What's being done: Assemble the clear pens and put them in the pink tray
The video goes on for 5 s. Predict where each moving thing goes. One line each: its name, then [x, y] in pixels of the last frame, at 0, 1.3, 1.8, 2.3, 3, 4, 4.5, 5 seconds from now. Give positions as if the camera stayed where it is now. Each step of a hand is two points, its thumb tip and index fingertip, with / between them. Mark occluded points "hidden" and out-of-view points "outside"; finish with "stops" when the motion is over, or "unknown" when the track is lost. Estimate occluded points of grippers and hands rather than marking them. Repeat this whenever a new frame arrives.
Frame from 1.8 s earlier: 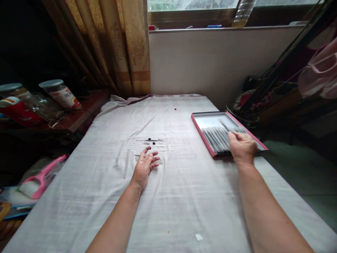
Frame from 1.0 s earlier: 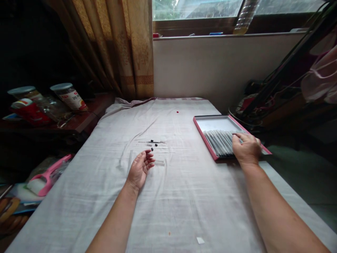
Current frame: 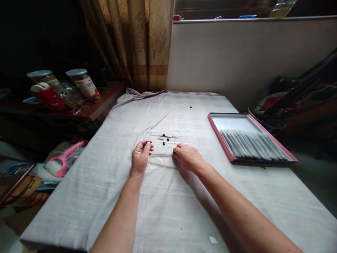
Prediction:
clear pen barrel: [160, 155] [156, 144] [155, 146] [158, 147] [158, 144] [176, 151] [176, 151] [177, 154]
small black pen end plug: [168, 139] [168, 139] [168, 139] [168, 139] [169, 139] [191, 147] [188, 150] [188, 153]
left hand: [151, 143]/[151, 143] [153, 147]/[156, 144] [154, 148]/[157, 145] [155, 148]/[159, 145] [155, 147]/[157, 143] [170, 156]/[173, 152] [170, 157]/[173, 153] [171, 157]/[175, 154]
right hand: [176, 155]/[175, 156] [202, 142]/[200, 140] [200, 142]/[198, 140] [196, 142]/[193, 140] [168, 140]/[168, 139] [191, 147]/[190, 146] [188, 150]/[186, 149] [188, 150]/[189, 160]

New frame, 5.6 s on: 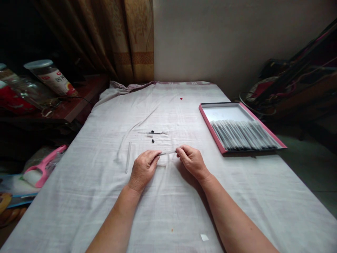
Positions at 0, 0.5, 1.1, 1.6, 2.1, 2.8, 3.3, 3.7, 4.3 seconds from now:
clear pen barrel: [164, 153] [165, 153] [167, 151] [167, 152] [188, 141] [181, 145] [174, 151] [175, 150] [172, 155]
clear pen cap: hidden hidden hidden hidden hidden [159, 137] [157, 144] [158, 145] [160, 152]
left hand: [158, 157]/[163, 153] [159, 157]/[163, 153] [158, 157]/[159, 152] [158, 154]/[157, 154] [162, 134]/[163, 130] [159, 134]/[159, 133] [158, 143]/[157, 140] [161, 146]/[159, 143] [164, 154]/[163, 152]
right hand: [177, 149]/[177, 156] [177, 150]/[176, 155] [181, 147]/[180, 154] [178, 149]/[175, 146] [189, 143]/[184, 140] [182, 147]/[177, 146] [175, 153]/[170, 151] [177, 152]/[172, 151] [176, 157]/[173, 156]

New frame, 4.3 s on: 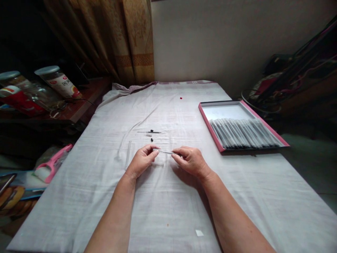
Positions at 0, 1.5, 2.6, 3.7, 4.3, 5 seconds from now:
clear pen barrel: [170, 153] [251, 130] hidden hidden hidden hidden
clear pen barrel: [155, 164] [155, 164] [155, 164] [135, 143] [137, 144] [125, 142]
black ink refill: [152, 132] [152, 132] [152, 132] [155, 128] [157, 122] hidden
left hand: [161, 152]/[161, 150] [162, 147]/[161, 144] [124, 142]/[125, 139] [139, 148]/[141, 141] [141, 148]/[143, 142] [132, 146]/[133, 140]
right hand: [173, 155]/[170, 154] [246, 130]/[247, 128] [164, 153]/[163, 153] [155, 131]/[153, 130] [146, 132]/[148, 131] [152, 141]/[152, 140]

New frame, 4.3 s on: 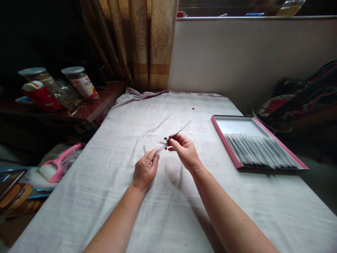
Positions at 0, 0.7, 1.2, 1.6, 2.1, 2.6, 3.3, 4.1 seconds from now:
clear pen barrel: [158, 151] [150, 148] [168, 155] [171, 157] [173, 160] [173, 159] [173, 160] [175, 159]
small black pen end plug: [166, 148] [166, 148] [181, 156] [180, 156] [183, 160] [181, 161] [182, 160] [189, 157]
left hand: [158, 156]/[160, 149] [150, 152]/[152, 146] [163, 161]/[167, 154] [164, 162]/[169, 156] [166, 163]/[171, 158] [166, 163]/[170, 158] [166, 164]/[171, 159] [166, 161]/[163, 161]
right hand: [168, 139]/[168, 139] [166, 149]/[165, 148] [181, 157]/[181, 155] [181, 159]/[178, 157] [184, 158]/[180, 161] [182, 161]/[179, 160] [183, 161]/[180, 163] [189, 154]/[189, 167]

